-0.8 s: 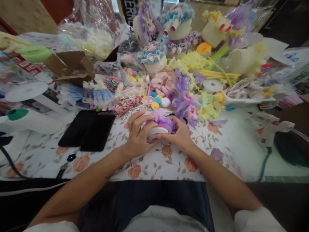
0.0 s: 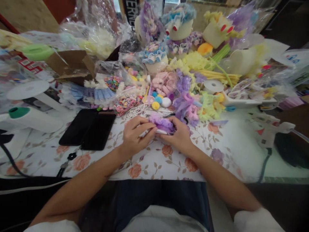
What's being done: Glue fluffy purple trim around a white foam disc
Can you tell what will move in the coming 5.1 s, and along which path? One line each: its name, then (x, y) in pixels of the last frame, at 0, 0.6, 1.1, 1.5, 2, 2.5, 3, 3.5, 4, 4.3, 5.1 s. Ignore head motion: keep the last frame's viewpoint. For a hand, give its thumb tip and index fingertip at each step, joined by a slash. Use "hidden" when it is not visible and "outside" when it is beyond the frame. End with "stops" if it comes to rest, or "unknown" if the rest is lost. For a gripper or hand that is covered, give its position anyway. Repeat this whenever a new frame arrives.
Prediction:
white foam disc with fluffy purple trim: (161, 126) (163, 123) (163, 123) (164, 122) (159, 131) (158, 134) (161, 127) (163, 124) stops
left hand: (155, 127)/(155, 127) (153, 127)/(158, 119) (165, 141)/(171, 131) (152, 124)/(156, 119) (160, 131)/(158, 128) (158, 127)/(157, 128) (155, 129)/(156, 122) (165, 137)/(162, 119) (162, 132)/(162, 121) (163, 133)/(162, 123) (162, 133)/(160, 126)
right hand: (157, 133)/(164, 124) (160, 128)/(168, 118) (160, 131)/(164, 124) (161, 126)/(169, 117) (156, 138)/(162, 127) (156, 143)/(160, 128) (159, 132)/(166, 123) (160, 128)/(168, 122) (158, 128)/(167, 123) stops

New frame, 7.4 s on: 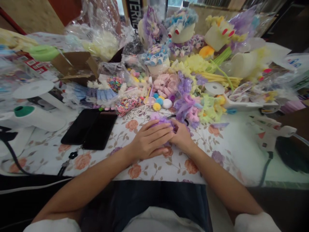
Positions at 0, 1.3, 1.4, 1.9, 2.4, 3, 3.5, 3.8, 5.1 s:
left hand: (168, 151)/(175, 134) (138, 115)/(151, 116) (139, 115)/(152, 116) (162, 136)/(157, 121) (161, 134)/(157, 120) (158, 126)/(159, 125) (156, 122)/(159, 126) (160, 130)/(159, 125) (155, 123)/(159, 123)
right hand: (161, 134)/(165, 129) (163, 131)/(163, 120) (164, 128)/(165, 118) (160, 134)/(165, 123) (160, 133)/(166, 122) (157, 137)/(163, 127) (157, 137)/(163, 127) (158, 137)/(162, 128) (157, 136)/(163, 125)

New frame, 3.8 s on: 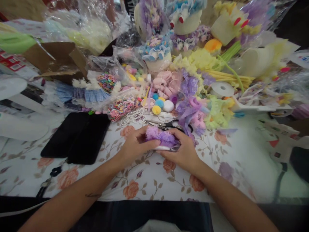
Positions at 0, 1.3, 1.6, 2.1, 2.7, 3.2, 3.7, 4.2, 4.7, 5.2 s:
white foam disc with fluffy purple trim: (161, 140) (162, 139) (162, 139) (166, 137) (167, 136) (166, 137) (171, 126) (170, 123) (157, 140) (147, 128)
left hand: (162, 143)/(160, 135) (156, 135)/(160, 133) (158, 142)/(160, 133) (157, 136)/(158, 126) (156, 139)/(160, 125) (160, 144)/(160, 126) (156, 130)/(161, 123) (150, 122)/(150, 119) (159, 142)/(159, 131) (147, 124)/(148, 119)
right hand: (159, 150)/(164, 138) (158, 149)/(165, 134) (157, 150)/(165, 134) (167, 142)/(168, 128) (170, 140)/(170, 129) (172, 138)/(167, 132) (178, 124)/(171, 122) (175, 126)/(176, 120) (160, 142)/(163, 131) (167, 109)/(160, 108)

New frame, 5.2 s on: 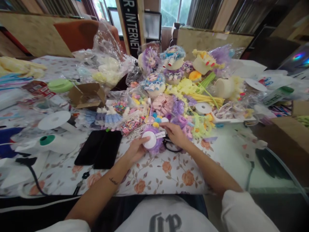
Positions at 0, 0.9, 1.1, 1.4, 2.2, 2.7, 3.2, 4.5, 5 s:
white foam disc with fluffy purple trim: (150, 140) (150, 140) (150, 140) (150, 139) (154, 149) (166, 148) (165, 140) (145, 139) (144, 139)
long purple tulle ribbon: (178, 121) (178, 121) (178, 121) (178, 121) (178, 121) (178, 121) (178, 121) (201, 113) (176, 149)
small purple fluffy ornament: hidden hidden hidden hidden (209, 148) (209, 149) (205, 143) stops
left hand: (150, 137)/(151, 134) (150, 137)/(150, 135) (151, 137)/(150, 135) (151, 137)/(151, 133) (158, 149)/(159, 143) (172, 150)/(170, 142) (168, 139)/(167, 133) (149, 137)/(144, 128) (176, 154)/(176, 141)
right hand: (164, 126)/(159, 125) (158, 117)/(151, 115) (169, 120)/(167, 117) (165, 116)/(165, 114) (203, 146)/(204, 141) (203, 152)/(206, 142) (214, 140)/(209, 140) (207, 107)/(208, 106) (176, 147)/(173, 146)

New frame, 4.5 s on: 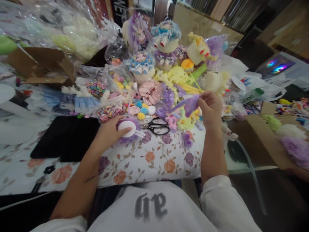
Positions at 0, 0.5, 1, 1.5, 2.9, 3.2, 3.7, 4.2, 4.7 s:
long purple tulle ribbon: (189, 105) (160, 141) (159, 141) (154, 153) (167, 148) (166, 147) (168, 148) (171, 148) (173, 148)
small purple fluffy ornament: (187, 139) (187, 139) (187, 139) (187, 139) (187, 139) (187, 139) (187, 139) (184, 130) (194, 133)
left hand: (132, 127)/(126, 117) (160, 145)/(161, 132) (151, 139)/(152, 137) (133, 154)/(136, 152) (144, 148)/(143, 148) (141, 148)/(140, 147) (146, 145)/(148, 141) (156, 144)/(159, 143) (155, 146)/(157, 144)
right hand: (196, 99)/(197, 99) (160, 138)/(158, 137) (166, 147)/(165, 140) (176, 151)/(176, 156) (200, 138)/(199, 138) (196, 135)/(192, 134) (194, 135)/(192, 135) (184, 132)/(183, 130) (186, 131)/(185, 129)

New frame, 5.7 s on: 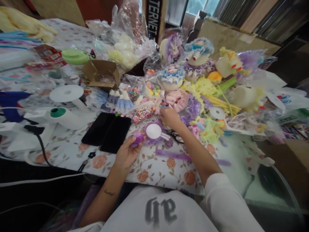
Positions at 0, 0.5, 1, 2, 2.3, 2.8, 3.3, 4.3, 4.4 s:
white foam disc with fluffy purple trim: (154, 131) (154, 131) (154, 131) (154, 131) (154, 131) (154, 131) (154, 131) (162, 135) (162, 135)
small purple fluffy ornament: (138, 139) (141, 140) (141, 137) (165, 117) (161, 120) stops
small pink doll face: (161, 114) (179, 122) (176, 118) stops
left hand: (137, 138)/(138, 130) (140, 139)/(141, 133) (141, 138)/(142, 132) (169, 121)/(171, 119) (161, 112)/(163, 109) (144, 122)/(143, 115) (153, 129)/(151, 121) (163, 137)/(159, 124) (159, 133)/(154, 126)
right hand: (161, 115)/(159, 116) (179, 122)/(178, 123) (169, 124)/(166, 123) (189, 134)/(185, 133) (188, 135)/(184, 133) (186, 136)/(183, 134) (187, 136)/(184, 135) (178, 144)/(176, 141) (175, 144)/(174, 138)

